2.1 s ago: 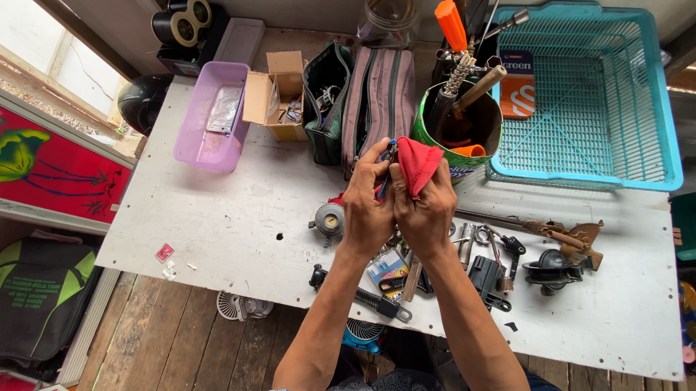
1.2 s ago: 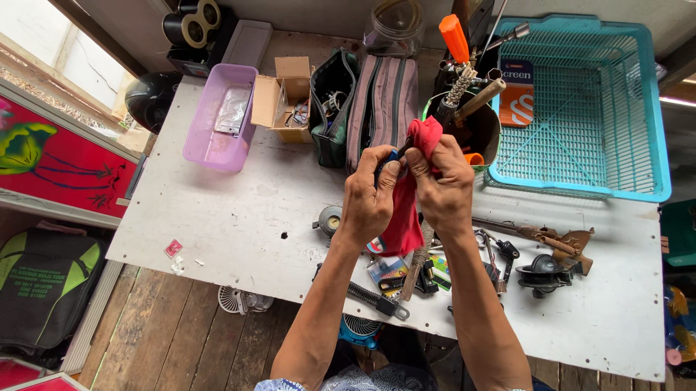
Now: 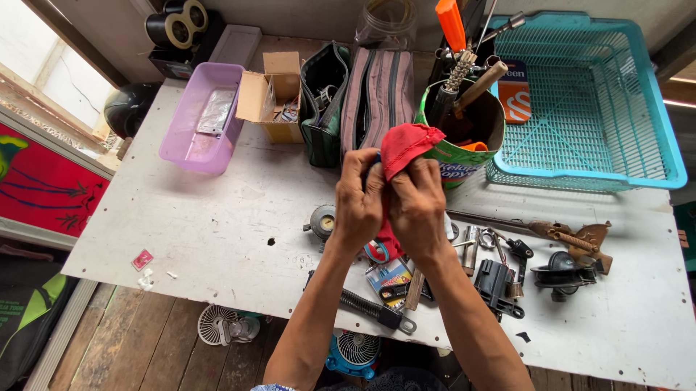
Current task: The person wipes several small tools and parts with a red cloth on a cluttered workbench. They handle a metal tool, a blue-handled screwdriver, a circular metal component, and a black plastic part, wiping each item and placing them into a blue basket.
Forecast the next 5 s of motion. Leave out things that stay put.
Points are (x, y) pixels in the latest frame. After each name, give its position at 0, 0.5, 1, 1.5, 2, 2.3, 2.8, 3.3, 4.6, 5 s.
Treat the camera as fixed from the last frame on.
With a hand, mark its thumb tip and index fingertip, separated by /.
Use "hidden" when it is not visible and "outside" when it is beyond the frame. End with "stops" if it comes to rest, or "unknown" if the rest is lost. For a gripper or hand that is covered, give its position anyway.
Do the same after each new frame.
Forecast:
red cloth: (406, 149) (411, 146) (400, 158) (401, 157) (403, 140) (399, 197) (409, 172) (404, 203) (406, 167) (433, 94)
blue-handled cutting pliers: (376, 161) (382, 171) (375, 169) (373, 161) (382, 147) (389, 142) (402, 111) (384, 98) (394, 75) (385, 84)
left hand: (379, 165)/(380, 156) (383, 176)/(381, 163) (376, 177)/(377, 166) (375, 170)/(373, 158) (378, 159)/(380, 151) (375, 151)/(379, 144) (384, 129)/(389, 122) (362, 102)/(374, 104) (378, 93)/(393, 96) (364, 91)/(377, 90)
right hand: (392, 183)/(387, 156) (392, 183)/(390, 154) (389, 187)/(392, 153) (381, 183)/(385, 161) (393, 156)/(395, 146) (405, 137)/(402, 153) (416, 122)/(411, 126) (411, 131)/(403, 137) (420, 100)/(429, 107) (416, 115)/(427, 93)

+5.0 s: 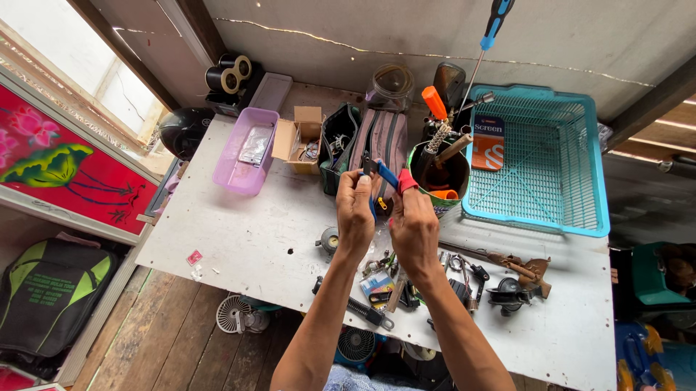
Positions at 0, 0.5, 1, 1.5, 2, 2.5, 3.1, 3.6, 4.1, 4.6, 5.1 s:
red cloth: (406, 181) (399, 177) (385, 233) (376, 233) (377, 239) (369, 202) (380, 233) (379, 238) (379, 172) (374, 170) (376, 234)
blue-handled cutting pliers: (376, 174) (379, 175) (379, 173) (370, 170) (365, 172) (355, 170) (372, 170) (376, 177) (363, 164) (358, 160) (371, 169)
left hand: (363, 178)/(371, 176) (374, 180)/(381, 177) (373, 180)/(376, 180) (359, 173)/(366, 177) (351, 172)/(358, 169) (354, 174)/(359, 156) (366, 182)/(373, 197) (361, 176)/(364, 195) (349, 168)/(359, 191) (344, 168)/(357, 193) (355, 170)/(363, 197)
right hand: (394, 194)/(403, 180) (390, 191)/(390, 174) (388, 177)/(383, 176) (379, 188)/(374, 182) (370, 196)/(370, 202) (366, 215)/(369, 208) (377, 176)/(377, 171) (399, 174)/(385, 193) (369, 189)/(374, 169) (367, 198)/(364, 173) (387, 173)/(373, 191)

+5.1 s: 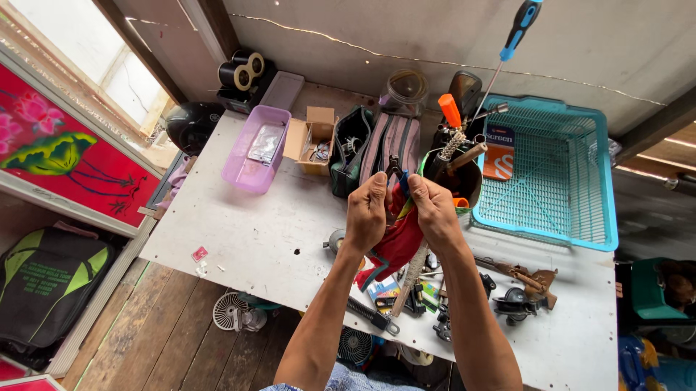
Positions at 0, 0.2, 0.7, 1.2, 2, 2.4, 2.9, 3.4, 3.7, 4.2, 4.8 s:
red cloth: (398, 239) (396, 239) (396, 233) (418, 167) (404, 228) (413, 227) (401, 214) (402, 227) (403, 234) (396, 239) (402, 231)
blue-handled cutting pliers: (396, 174) (390, 170) (387, 170) (402, 166) (409, 165) (414, 159) (390, 149) (392, 158) (396, 159) (385, 155) (391, 160)
left hand: (381, 175)/(386, 201) (369, 170)/(378, 197) (366, 169)/(379, 190) (391, 168)/(396, 192) (392, 165)/(396, 193) (403, 165)/(404, 171) (388, 157)/(395, 136) (382, 155)/(391, 132) (386, 164)/(400, 141) (381, 167)/(398, 146) (380, 161)/(396, 142)
right hand: (413, 179)/(397, 196) (397, 191)/(396, 179) (402, 196)/(394, 199) (408, 185)/(415, 166) (415, 185)/(416, 181) (419, 173)/(420, 175) (400, 190)/(400, 175) (398, 183)/(403, 183) (412, 170)/(409, 157) (397, 169)/(398, 150) (402, 169)/(403, 153)

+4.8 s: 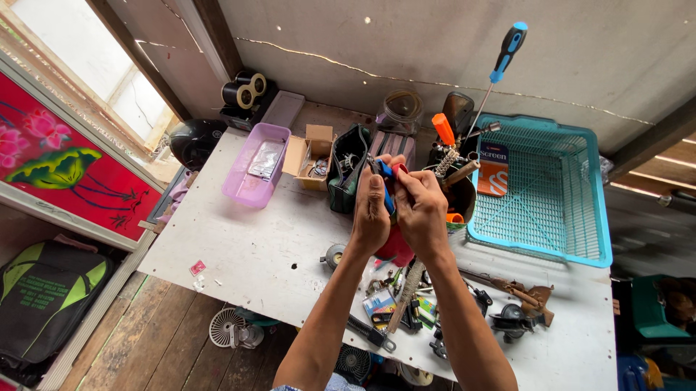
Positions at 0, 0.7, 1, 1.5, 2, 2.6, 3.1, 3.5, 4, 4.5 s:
red cloth: (395, 244) (395, 230) (391, 230) (393, 215) (453, 226) (394, 240) (396, 211) (398, 248) (434, 243) (444, 233)
blue-handled cutting pliers: (384, 176) (379, 167) (383, 168) (376, 170) (387, 167) (376, 169) (380, 171) (393, 171) (441, 185) (443, 200)
left hand: (373, 177)/(389, 159) (365, 172)/(386, 156) (368, 173)/(394, 161) (354, 172)/(382, 160) (371, 172)/(398, 165) (356, 174)/(383, 162) (357, 167)/(392, 162) (374, 164)/(401, 165) (431, 206)/(430, 182) (443, 193)/(439, 188)
right hand: (395, 185)/(396, 169) (400, 195)/(392, 165) (394, 192)/(393, 170) (403, 193)/(409, 174) (394, 191)/(396, 174) (389, 192)/(393, 179) (411, 183)/(408, 177) (424, 182)/(408, 189) (468, 197)/(457, 217) (484, 201)/(475, 200)

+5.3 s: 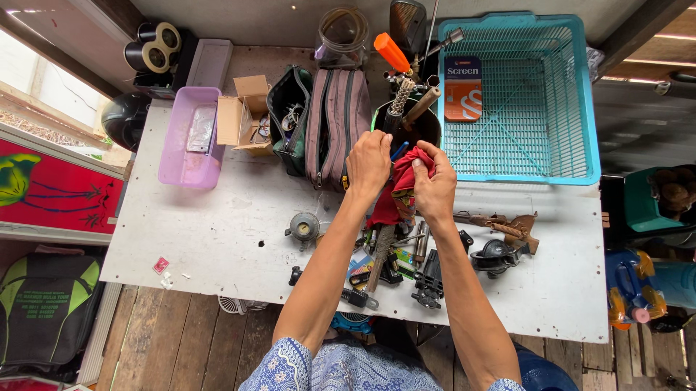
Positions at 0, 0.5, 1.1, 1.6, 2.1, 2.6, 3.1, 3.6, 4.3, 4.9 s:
red cloth: (402, 182) (397, 193) (371, 211) (341, 217) (340, 217) (328, 206) (320, 198) (343, 176) (353, 173) (352, 179)
round grey metal gas regulator: (303, 227) (303, 227) (303, 227) (300, 227) (302, 227) (323, 202) (329, 186) (350, 182) (352, 178) (345, 164)
left hand: (388, 133)/(384, 140) (387, 157)/(383, 155) (339, 192)/(336, 194) (303, 229)/(283, 212) (304, 238)/(284, 222) (325, 221)/(300, 197) (348, 208)/(322, 175) (362, 214)/(337, 177) (363, 210)/(338, 171) (346, 194)/(330, 157)
right hand: (415, 158)/(419, 141) (408, 167)/(407, 159) (368, 194)/(376, 190) (320, 222)/(331, 217) (305, 226)/(316, 222) (319, 206)/(329, 196) (322, 210)/(316, 194) (349, 190)/(340, 178) (356, 181)/(353, 159) (360, 191)/(360, 157)

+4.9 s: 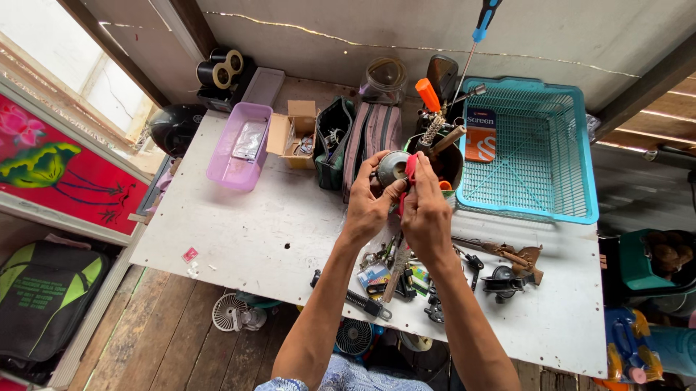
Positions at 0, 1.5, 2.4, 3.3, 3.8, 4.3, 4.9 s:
red cloth: (410, 171) (412, 189) (420, 157) (414, 173) (433, 155) (407, 183) (398, 209)
round grey metal gas regulator: (393, 169) (397, 161) (402, 167) (409, 155) (410, 160) (395, 150) (394, 153)
left hand: (404, 183)/(392, 154) (396, 172)/(385, 158) (404, 181)/(392, 166) (392, 169)/(396, 147) (400, 176)/(399, 154) (386, 167)/(387, 150) (382, 167)/(386, 153)
right hand: (416, 181)/(419, 154) (419, 190)/(418, 171) (424, 168)/(420, 148) (407, 186)/(405, 165) (427, 166)/(433, 153) (396, 192)/(403, 176) (410, 182)/(410, 184)

